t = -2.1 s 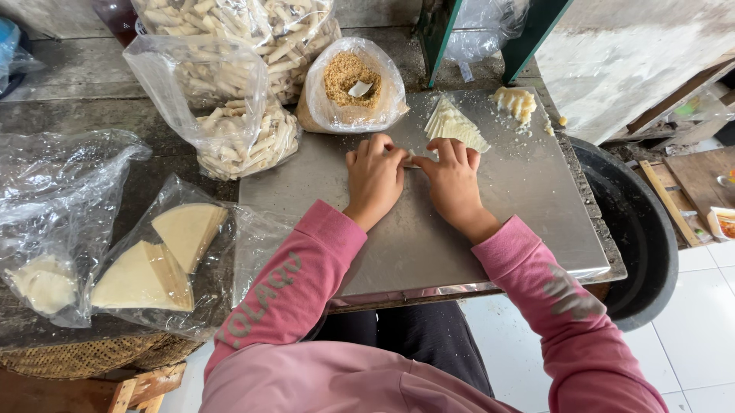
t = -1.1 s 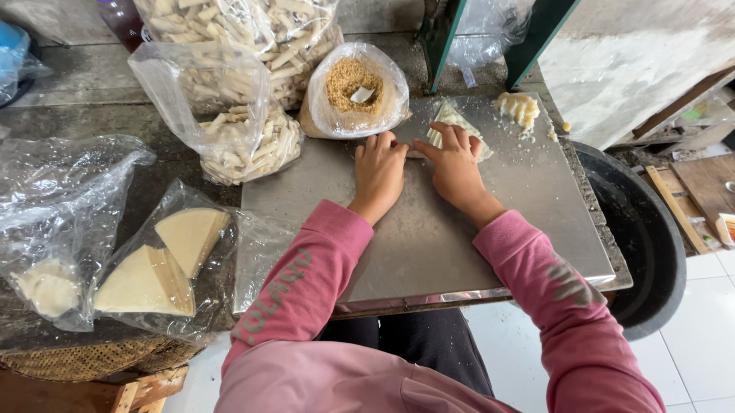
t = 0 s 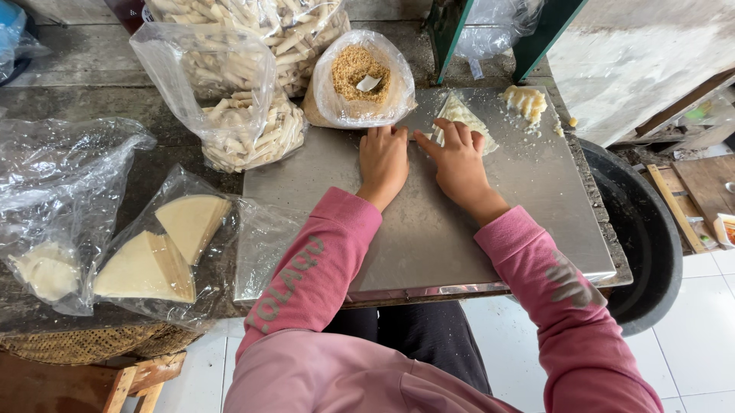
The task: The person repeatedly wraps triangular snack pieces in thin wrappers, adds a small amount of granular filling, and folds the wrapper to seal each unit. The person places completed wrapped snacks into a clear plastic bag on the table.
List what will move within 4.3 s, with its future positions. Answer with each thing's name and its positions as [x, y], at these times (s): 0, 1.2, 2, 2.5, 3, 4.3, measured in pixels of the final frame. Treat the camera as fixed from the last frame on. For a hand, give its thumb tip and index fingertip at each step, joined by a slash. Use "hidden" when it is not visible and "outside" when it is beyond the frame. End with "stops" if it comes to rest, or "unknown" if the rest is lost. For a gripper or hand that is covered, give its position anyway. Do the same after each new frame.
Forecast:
thin rolled pastry snack: [411, 137] [410, 139] [432, 138] hidden hidden hidden
triangular pastry wrapper: hidden hidden hidden [459, 137] [465, 137] [414, 174]
left hand: [401, 145]/[402, 132] [401, 145]/[401, 137] [418, 141]/[414, 141] [293, 97]/[287, 75] [439, 142]/[447, 137] [393, 178]/[388, 164]
right hand: [446, 158]/[416, 133] [447, 155]/[417, 138] [480, 134]/[457, 114] [479, 128]/[471, 116] [471, 134]/[472, 125] [421, 89]/[421, 82]

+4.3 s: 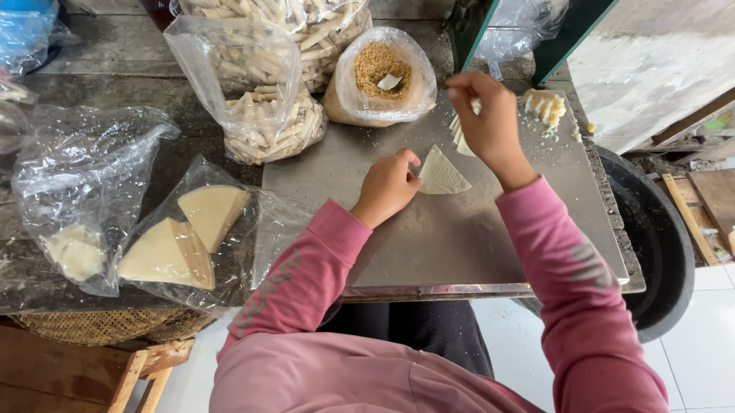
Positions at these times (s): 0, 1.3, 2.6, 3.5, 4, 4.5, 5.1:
small white plastic scoop: [389, 81] [373, 91] [424, 129] [433, 123] [439, 120] [390, 87] [390, 87]
right hand: [454, 93]/[454, 85] [375, 82]/[372, 77] [436, 124]/[435, 119] [452, 181]/[439, 173] [454, 116]/[455, 110] [440, 109]/[443, 101] [460, 185]/[467, 186]

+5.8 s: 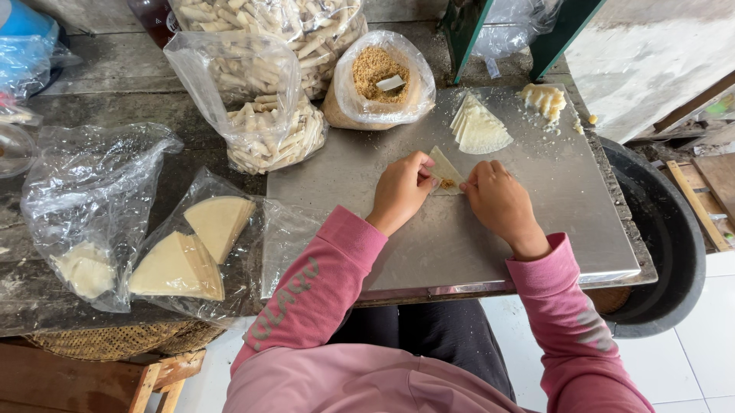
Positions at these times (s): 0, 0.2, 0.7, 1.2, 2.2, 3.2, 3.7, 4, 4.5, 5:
triangular pastry wrapper: [444, 174] [444, 174] [445, 173] [440, 168] [438, 167] stops
left hand: [437, 181]/[431, 165] [437, 180]/[431, 166] [438, 180]/[431, 166] [434, 178]/[431, 166] [438, 188]/[428, 176] [431, 175]/[431, 172] [423, 176]/[425, 179] [432, 170]/[425, 171] [436, 177]/[428, 176] [434, 165]/[429, 164]
right hand: [466, 184]/[476, 183] [466, 184]/[475, 183] [467, 180]/[474, 179] [449, 187]/[442, 177] [445, 184]/[441, 179] [440, 180]/[447, 169] [439, 182]/[441, 176] [438, 172]/[443, 169] [445, 182]/[447, 171] [443, 163]/[447, 159]

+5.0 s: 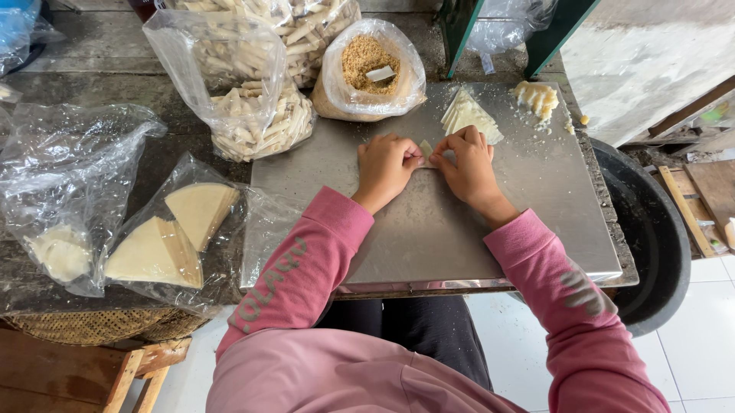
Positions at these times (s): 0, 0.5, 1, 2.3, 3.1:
left hand: [423, 161]/[417, 159] [419, 157]/[414, 157] [421, 160]/[417, 158] [414, 157]/[414, 152] [414, 148]/[413, 145]
right hand: [431, 159]/[436, 155] [433, 158]/[436, 154] [431, 164]/[434, 154] [455, 168]/[428, 152] [447, 159]/[428, 135]

